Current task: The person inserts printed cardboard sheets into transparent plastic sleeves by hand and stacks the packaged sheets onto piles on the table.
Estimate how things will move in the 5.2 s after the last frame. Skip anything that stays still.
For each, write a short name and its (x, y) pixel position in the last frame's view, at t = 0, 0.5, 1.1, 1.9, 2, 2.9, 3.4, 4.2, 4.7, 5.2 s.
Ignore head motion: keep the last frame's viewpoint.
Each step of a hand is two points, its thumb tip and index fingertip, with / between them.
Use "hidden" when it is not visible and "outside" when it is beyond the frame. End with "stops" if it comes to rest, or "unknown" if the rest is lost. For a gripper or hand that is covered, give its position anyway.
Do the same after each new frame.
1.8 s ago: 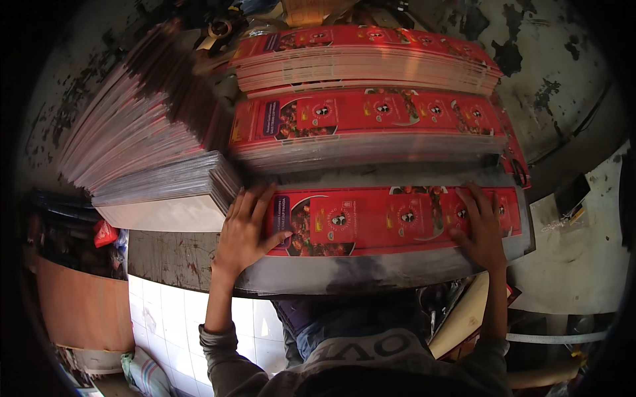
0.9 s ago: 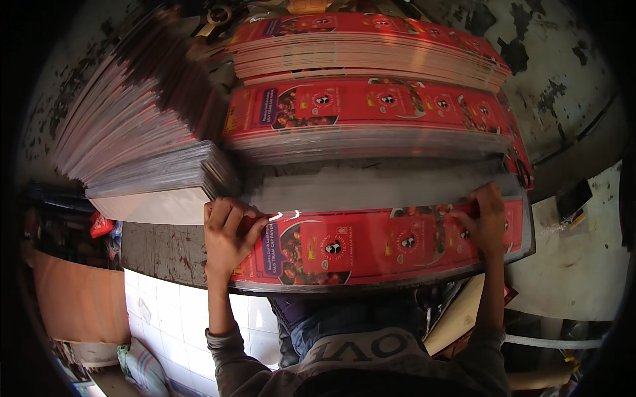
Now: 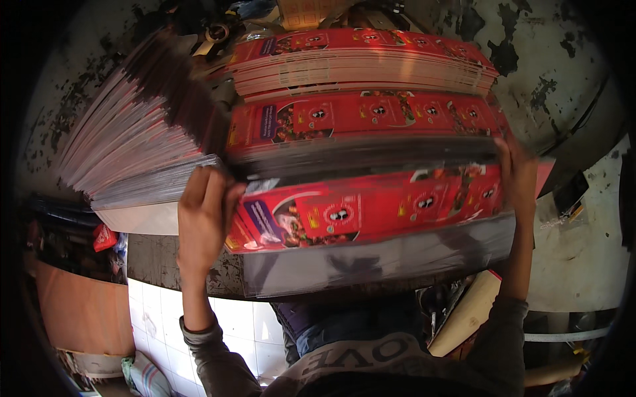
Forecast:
red printed cardboard sheet in clear sleeve: (383, 205) (358, 115) (356, 110) stops
red printed cardboard sheet: (353, 39) (353, 39) (353, 39) (351, 35) (348, 37) (361, 44) (419, 210) (382, 255) (381, 261) (419, 280)
left hand: (239, 186)/(226, 187) (317, 173)/(302, 131) (305, 171)/(306, 124) (290, 178)/(303, 163) (291, 177)/(303, 163) (300, 178)/(313, 166) (314, 235)/(287, 184) (320, 267)/(308, 230) (325, 269)/(300, 232) (273, 255)/(251, 225)
right hand: (495, 142)/(497, 139) (394, 138)/(402, 107) (388, 142)/(377, 120) (363, 51)/(376, 27) (364, 52)/(381, 38) (421, 68)/(407, 44) (478, 237)/(477, 222) (413, 251)/(449, 220) (395, 260)/(425, 225) (430, 270)/(456, 253)

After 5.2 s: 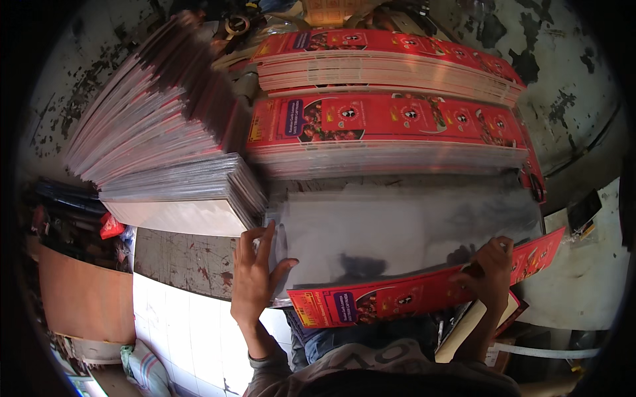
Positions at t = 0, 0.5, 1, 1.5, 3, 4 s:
red printed cardboard sheet: (437, 291) (475, 253) (309, 52) (251, 95) (399, 174) (399, 174)
transparent plastic sleeve: (402, 235) (402, 235) (400, 247) (400, 249) (386, 251) (383, 262)
left hand: (294, 260)/(272, 228) (278, 234)/(282, 227) (295, 238)/(300, 233) (291, 245)/(298, 247) (279, 234)/(268, 229) (321, 205)/(309, 190)
right hand: (448, 282)/(475, 267) (504, 229)/(519, 237) outside/(383, 24) (279, 43)/(316, 42) (447, 273)/(437, 278) (430, 308)/(399, 318)

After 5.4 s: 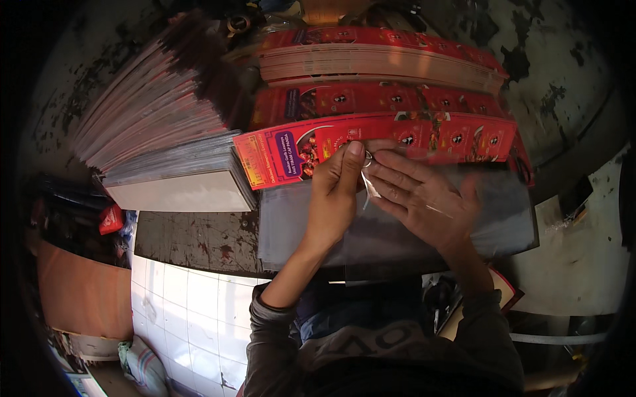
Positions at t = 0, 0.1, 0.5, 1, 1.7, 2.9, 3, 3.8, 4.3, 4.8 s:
transparent plastic sleeve: (402, 213) (395, 206) (342, 190) (357, 190) (382, 191) (377, 196) (373, 193) (383, 189) (403, 189) (406, 191)
left hand: (357, 139)/(386, 146) (337, 146)/(362, 158) (273, 137)/(294, 142) (282, 111)/(322, 105) (320, 108)/(357, 114) (378, 116)/(382, 112) (373, 110)/(377, 106) (399, 137)/(388, 122) (407, 98)/(403, 104) (421, 155)/(410, 105)
right hand: (478, 169)/(380, 156) (498, 170)/(426, 137) (568, 223)/(559, 224) (475, 280)/(475, 275) (468, 182)/(451, 146) (358, 246)/(339, 235) (362, 245)/(345, 229) (444, 180)/(401, 150) (357, 243)/(310, 232) (451, 178)/(396, 161)

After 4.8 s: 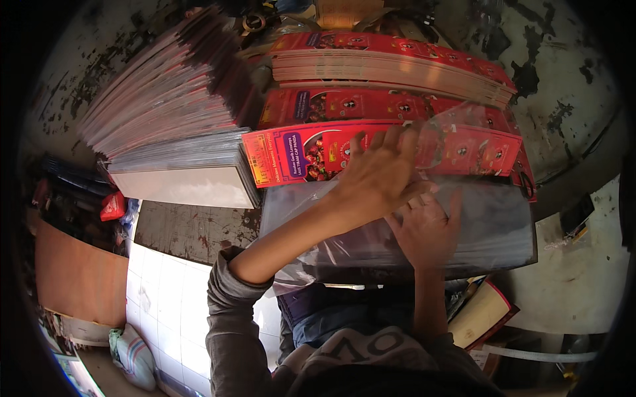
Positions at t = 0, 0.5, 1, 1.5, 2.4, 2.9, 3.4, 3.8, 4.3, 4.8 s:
transparent plastic sleeve: (407, 198) (417, 166) (397, 195) (392, 204) (394, 206) (395, 208) (401, 209) (413, 218) (418, 211) (428, 212)
left hand: (425, 164)/(417, 114) (420, 120)/(414, 113) (375, 189)/(372, 170) (385, 178)/(383, 174) (288, 182)/(290, 166) (283, 193)/(288, 178) (280, 200)/(288, 186) (324, 245)/(331, 235) (383, 195)/(400, 204) (382, 221)/(392, 208)
right hand: (453, 188)/(400, 168) (404, 223)/(355, 203) (423, 197)/(363, 186) (366, 232)/(309, 230) (386, 243)/(320, 248) (409, 263)/(399, 260) (446, 266)/(414, 276) (452, 247)/(404, 210) (414, 282)/(344, 269) (446, 274)/(372, 239)

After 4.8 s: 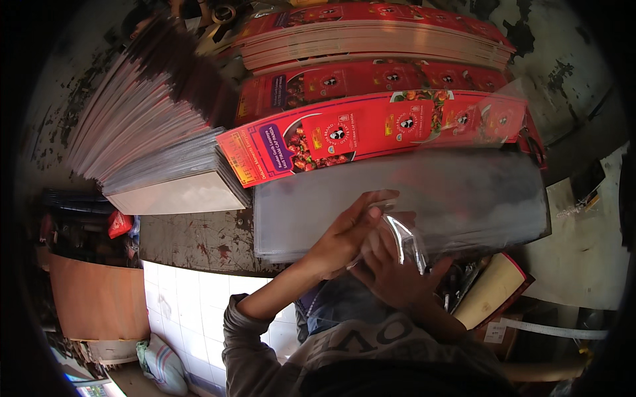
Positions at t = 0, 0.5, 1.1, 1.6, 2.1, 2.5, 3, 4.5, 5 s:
transparent plastic sleeve: (432, 194) (436, 193) (441, 191) (398, 202) (426, 201) (396, 199) (347, 184) (340, 235) (354, 239)
left hand: (382, 209)/(393, 191) (372, 246)/(380, 231) (360, 276)/(361, 266) (376, 261)/(385, 197) (370, 305)/(380, 249) (366, 205)/(374, 179) (318, 147)/(338, 137) (262, 238)/(261, 209) (270, 243)/(270, 215)
right hand: (456, 260)/(375, 226) (467, 241)/(407, 188) (512, 210)/(488, 180) (407, 283)/(388, 238) (447, 228)/(422, 177) (415, 231)/(390, 182) (373, 295)/(354, 285) (434, 306)/(430, 309) (432, 295)/(429, 299)

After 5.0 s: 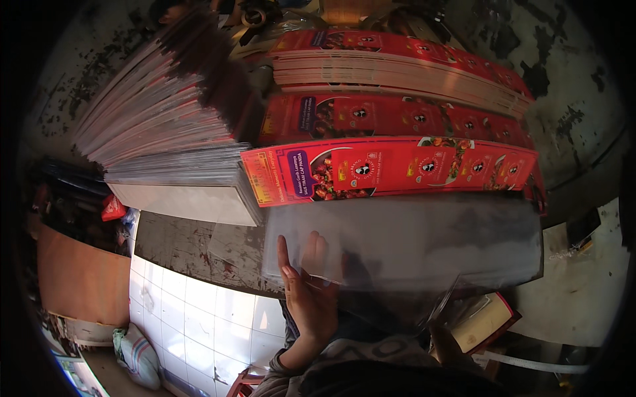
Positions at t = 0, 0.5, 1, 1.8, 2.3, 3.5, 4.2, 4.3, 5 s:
red printed cardboard sheet: (396, 166) (396, 166) (396, 166) (577, 107) hidden (467, 129) (478, 194) (478, 194) (467, 195)
transparent plastic sleeve: (353, 266) (356, 263) (381, 242) (358, 189) (335, 168) (348, 117) (381, 138) (378, 138) (397, 148)
left hand: (279, 269)/(280, 239) (289, 263)/(289, 235) (311, 271)/(309, 239) (353, 233)/(345, 202) (339, 202)/(327, 168) (276, 48)/(304, 32) (357, 70)/(367, 44) (348, 65)/(359, 40) (347, 57)/(357, 28)
right hand: (420, 324)/(417, 328) (429, 327)/(427, 332) (552, 246)/(557, 244) (579, 144)/(580, 135) (604, 151)/(596, 131) (495, 224)/(493, 202) (488, 172)/(516, 127) (490, 170)/(523, 122) (483, 175)/(519, 126)

